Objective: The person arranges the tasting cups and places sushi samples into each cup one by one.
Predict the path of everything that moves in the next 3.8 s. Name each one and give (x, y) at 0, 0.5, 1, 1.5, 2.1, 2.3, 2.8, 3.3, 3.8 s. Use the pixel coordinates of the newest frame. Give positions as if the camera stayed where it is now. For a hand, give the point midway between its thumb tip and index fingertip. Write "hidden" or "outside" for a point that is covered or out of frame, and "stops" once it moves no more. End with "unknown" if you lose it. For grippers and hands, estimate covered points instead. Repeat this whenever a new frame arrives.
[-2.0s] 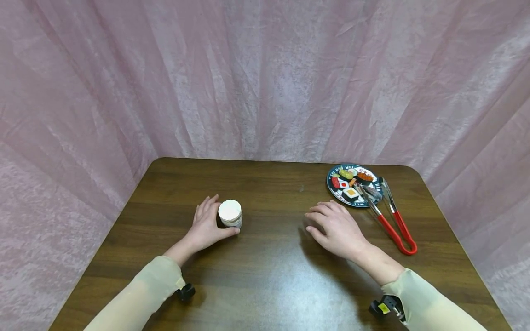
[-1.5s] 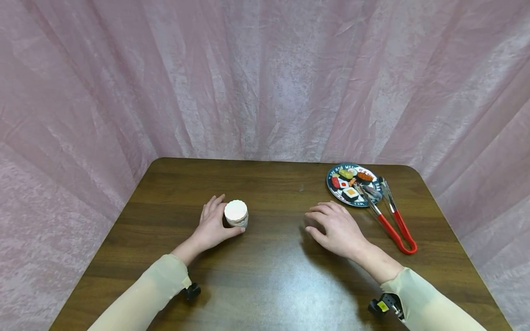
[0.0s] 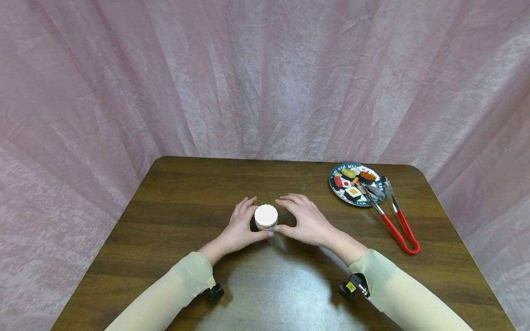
white paper cup: hidden hidden hidden hidden hidden hidden (266, 213) (266, 209) (279, 199)
right hand: (273, 214) (267, 214) (265, 214) (264, 215) (265, 216) (266, 217) (266, 215) (267, 210) (278, 199)

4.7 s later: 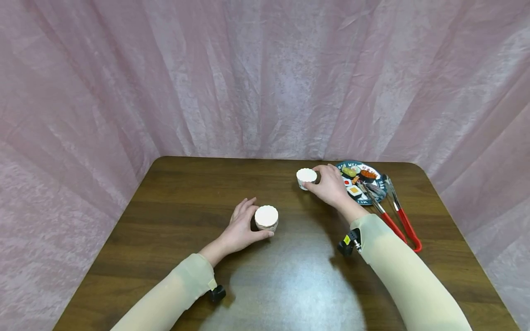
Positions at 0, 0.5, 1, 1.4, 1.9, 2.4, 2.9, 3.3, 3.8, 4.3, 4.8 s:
right hand: (306, 177) (306, 173) (301, 172) (300, 172) (300, 167) (284, 177) (274, 206) (270, 212) (267, 214) stops

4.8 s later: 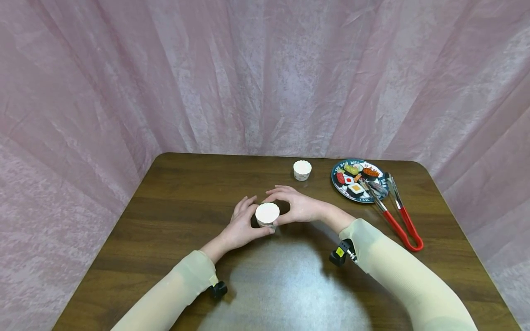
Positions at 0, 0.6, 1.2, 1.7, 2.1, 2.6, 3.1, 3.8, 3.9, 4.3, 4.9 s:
pink-patterned paper cup: (267, 213) (267, 212) (267, 210) (267, 209) (267, 207) (281, 191) (301, 192) stops
right hand: (267, 213) (266, 211) (266, 210) (266, 210) (267, 205) (279, 190) (299, 190) (300, 190) (300, 190) (302, 189) (299, 183)

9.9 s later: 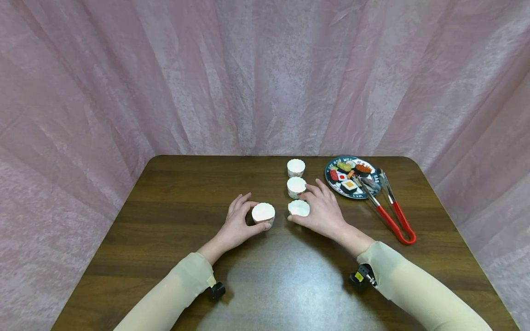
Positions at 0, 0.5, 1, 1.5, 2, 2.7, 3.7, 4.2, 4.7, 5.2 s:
right hand: (292, 208) (295, 211) (299, 210) (297, 206) (277, 209) (263, 213) stops

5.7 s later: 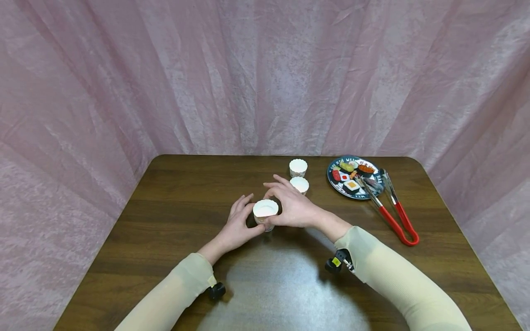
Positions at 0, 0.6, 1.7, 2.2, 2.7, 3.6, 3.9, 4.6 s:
orange-brown paper cup: (266, 210) (288, 209) (303, 237) stops
right hand: (263, 211) (286, 210) (301, 238) (299, 238) (304, 230) (292, 208) (279, 208) (269, 210)

